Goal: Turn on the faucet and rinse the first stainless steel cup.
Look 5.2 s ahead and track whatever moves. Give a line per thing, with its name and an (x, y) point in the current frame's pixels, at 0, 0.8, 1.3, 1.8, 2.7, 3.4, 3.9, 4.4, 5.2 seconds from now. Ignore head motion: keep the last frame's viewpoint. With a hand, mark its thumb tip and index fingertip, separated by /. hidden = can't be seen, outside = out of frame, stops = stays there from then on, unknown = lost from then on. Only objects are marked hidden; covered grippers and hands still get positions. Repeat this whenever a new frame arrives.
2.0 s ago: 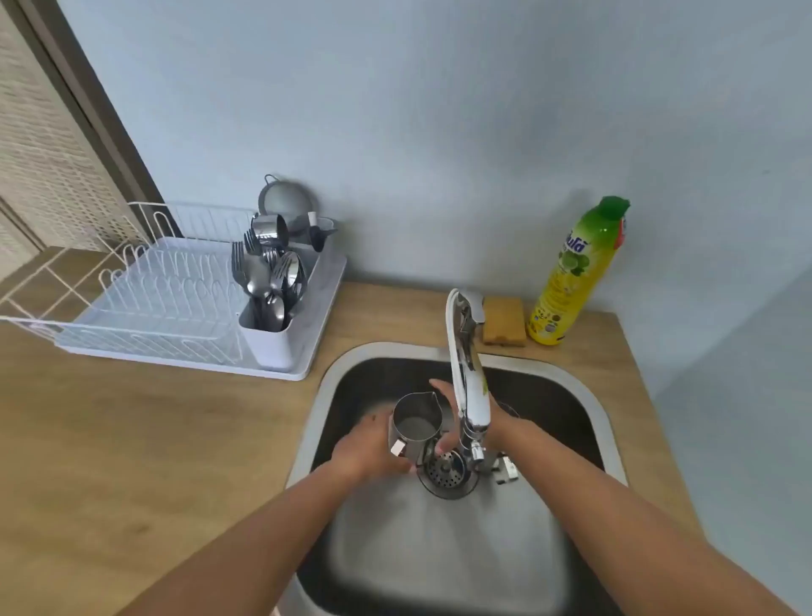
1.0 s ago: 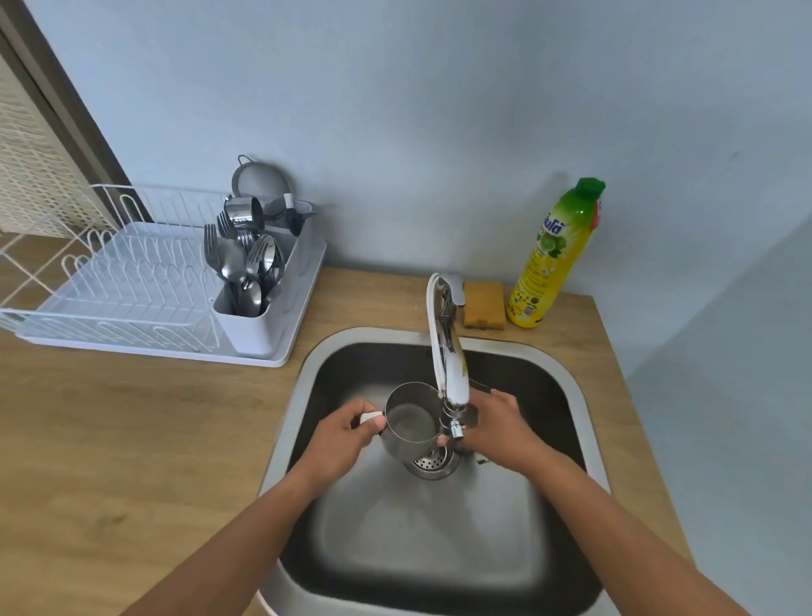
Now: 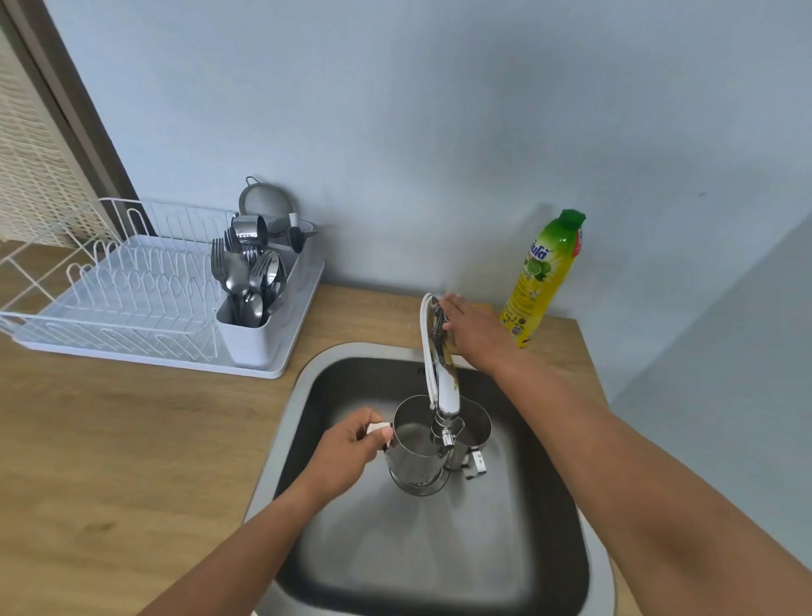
stainless steel cup with handle: (417, 441) (417, 448) (415, 476) (443, 464) (394, 497) (448, 459) (432, 431) (389, 486) (441, 457)
left hand: (390, 430)/(386, 442) (388, 437)/(384, 448) (379, 460)/(377, 474) (408, 486)/(414, 487) (355, 450)/(362, 466) (410, 474)/(414, 476) (391, 429)/(400, 426) (369, 429)/(371, 438) (402, 461)/(406, 469)
right hand: (450, 322)/(443, 291) (454, 320)/(441, 289) (441, 489)/(443, 433) (446, 497)/(457, 429) (398, 499)/(415, 462) (451, 485)/(464, 419) (433, 470)/(452, 414) (408, 493)/(424, 463) (450, 481)/(462, 418)

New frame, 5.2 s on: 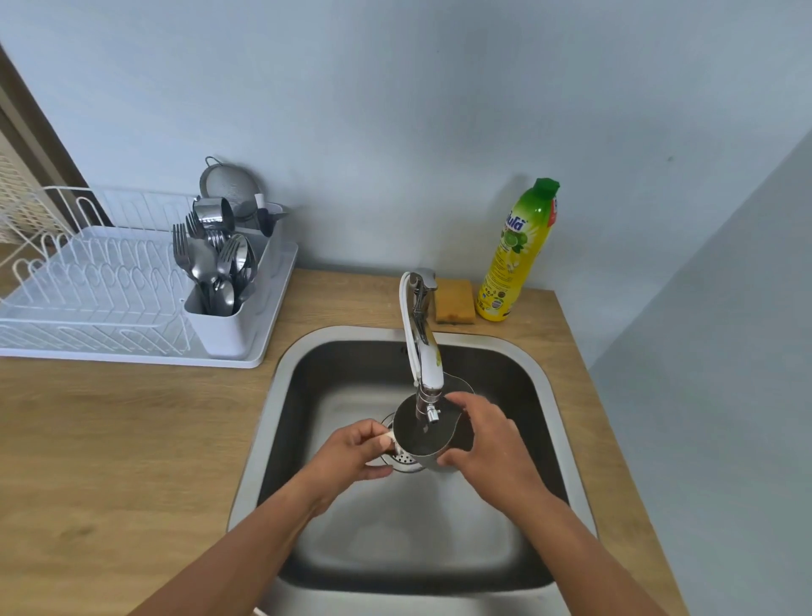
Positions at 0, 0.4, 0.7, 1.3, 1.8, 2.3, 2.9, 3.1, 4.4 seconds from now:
stainless steel cup with handle: (428, 432) (409, 412) (382, 442) (402, 457) (404, 473) (411, 462) (420, 467) (436, 465) (380, 457)
left hand: (389, 440)/(394, 446) (374, 412)/(379, 418) (360, 400)/(357, 415) (362, 441)/(361, 457) (363, 428)/(361, 448) (369, 423)/(365, 446) (379, 431)/(376, 450) (387, 441)/(396, 454) (357, 410)/(361, 419)
right hand: (438, 455)/(446, 393) (422, 450)/(431, 391) (402, 463)/(413, 420) (411, 469)/(419, 422) (410, 441)/(418, 436) (426, 422)/(420, 441) (404, 436)/(418, 433) (411, 446)/(437, 417) (388, 471)/(401, 428)

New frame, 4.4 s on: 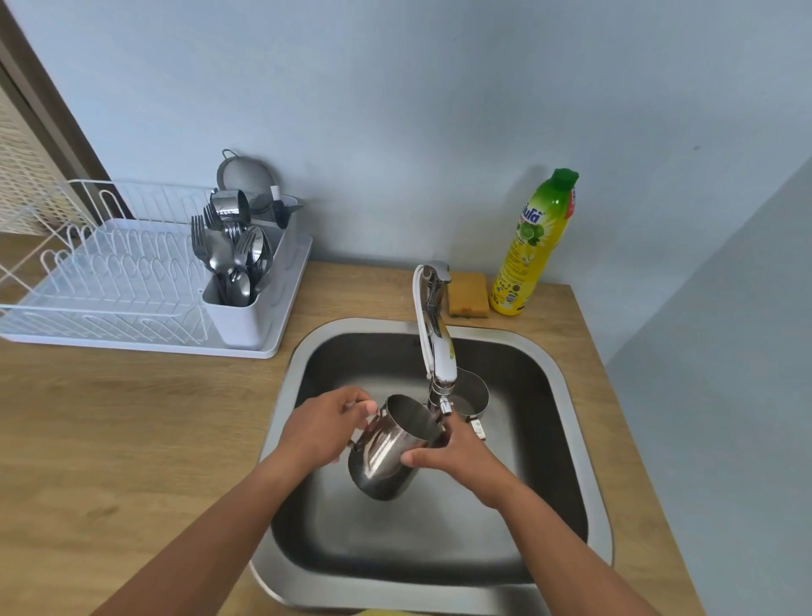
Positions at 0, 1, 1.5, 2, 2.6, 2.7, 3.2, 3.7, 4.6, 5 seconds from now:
stainless steel cup with handle: (392, 447) (467, 418) (437, 397) (394, 438) (452, 460) (460, 454) (453, 415) (426, 455) stops
left hand: (370, 400)/(374, 410) (423, 417)/(432, 418) (393, 397)/(397, 400) (372, 392)/(373, 404) (401, 432)/(409, 445) (410, 433)/(416, 445) (409, 415)/(410, 415) (395, 419)/(393, 428) (388, 420)/(388, 427) (386, 412)/(388, 429)
right hand: (400, 461)/(413, 419) (458, 448)/(469, 376) (431, 431)/(446, 366) (407, 457)/(418, 409) (442, 447)/(452, 405) (447, 450)/(459, 395) (459, 447)/(458, 375) (443, 467)/(439, 412) (429, 451)/(431, 408) (432, 420)/(433, 424)

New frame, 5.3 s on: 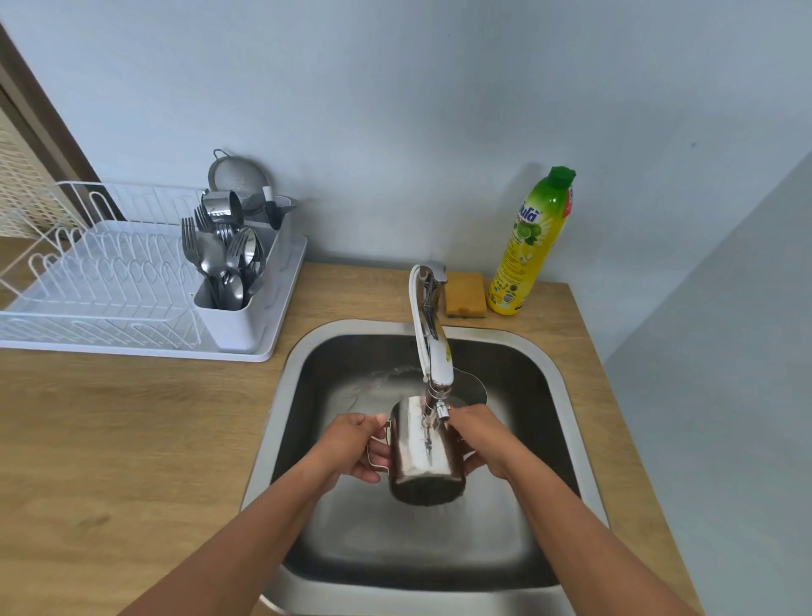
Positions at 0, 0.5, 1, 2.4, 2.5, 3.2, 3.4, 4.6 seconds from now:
stainless steel cup with handle: (426, 451) (424, 447) (430, 456) (394, 441) (399, 452) (451, 438) (444, 415) (429, 424)
left hand: (385, 415)/(385, 436) (388, 422)/(387, 441) (389, 424)/(392, 432) (376, 403)/(371, 412) (377, 408)/(373, 418) (408, 429)/(406, 434) (405, 423)/(401, 422) (390, 415)/(387, 425)
right hand: (435, 406)/(433, 432) (428, 392)/(431, 424) (416, 435)/(435, 407) (406, 463)/(420, 412) (406, 463)/(420, 416) (439, 458)/(448, 388) (442, 457)/(444, 381) (424, 461)/(436, 392)

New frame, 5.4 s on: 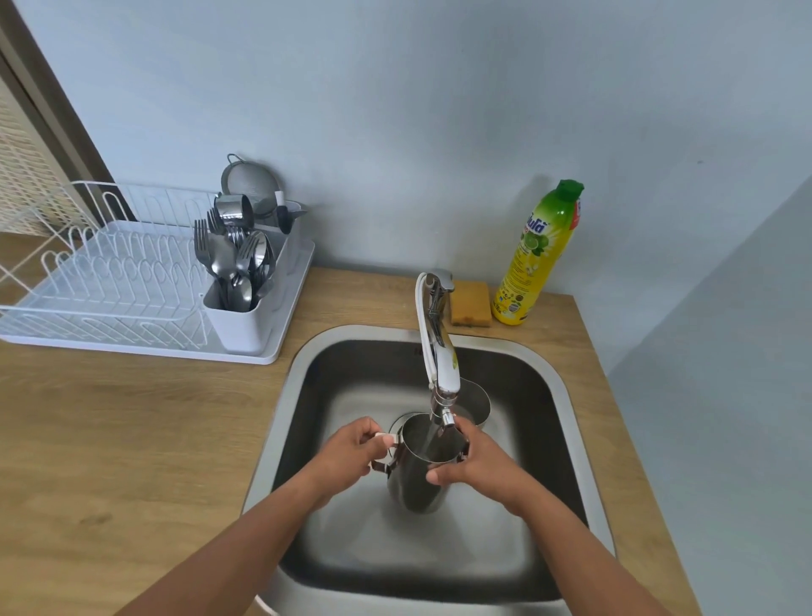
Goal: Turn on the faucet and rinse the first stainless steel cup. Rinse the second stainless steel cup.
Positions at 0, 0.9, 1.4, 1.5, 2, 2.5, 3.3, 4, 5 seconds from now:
stainless steel cup with handle: (422, 461) (416, 462) (410, 469) (409, 471) (388, 460) (363, 394) (367, 405) stops
stainless steel cup with handle: (469, 406) (469, 406) (469, 406) (469, 406) (469, 406) (469, 406) (457, 425) (464, 463) (411, 490)
left hand: (392, 435)/(384, 445) (377, 426)/(378, 445) (376, 441)/(376, 463) (374, 442)/(375, 466) (357, 424)/(358, 433) (337, 401)/(340, 408) (350, 416)/(333, 396) (440, 491)/(433, 430) (425, 460)/(389, 414)
right hand: (426, 482)/(433, 423) (423, 424)/(425, 448) (427, 425)/(425, 458) (427, 425)/(425, 466) (421, 428)/(416, 445) (482, 431)/(497, 428) (474, 451)/(468, 465) (483, 463)/(475, 464) (451, 450)/(441, 463)

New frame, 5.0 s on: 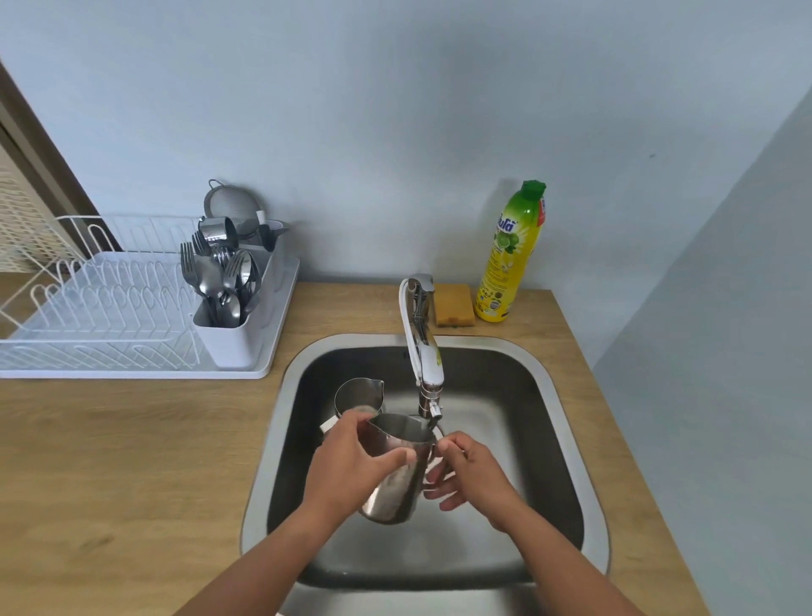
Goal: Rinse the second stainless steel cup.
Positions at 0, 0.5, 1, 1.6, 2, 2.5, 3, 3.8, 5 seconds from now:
stainless steel cup with handle: (395, 466) (444, 450) (425, 446) (421, 474) (416, 484) (412, 485) (428, 483) (424, 415) (438, 479)
left hand: (416, 453)/(379, 414) (440, 481)/(415, 434) (430, 470)/(403, 425) (424, 465)/(400, 437) (412, 444)/(405, 462) (401, 434)/(393, 466) (413, 469)/(401, 449) (422, 446)/(403, 390) (420, 463)/(410, 449)
right hand: (442, 444)/(434, 457) (483, 433)/(476, 446) (470, 437)/(463, 449) (465, 449)/(459, 459) (456, 449)/(458, 474) (453, 450)/(454, 474) (456, 437)/(452, 455) (466, 426)/(457, 428) (468, 429)/(469, 446)

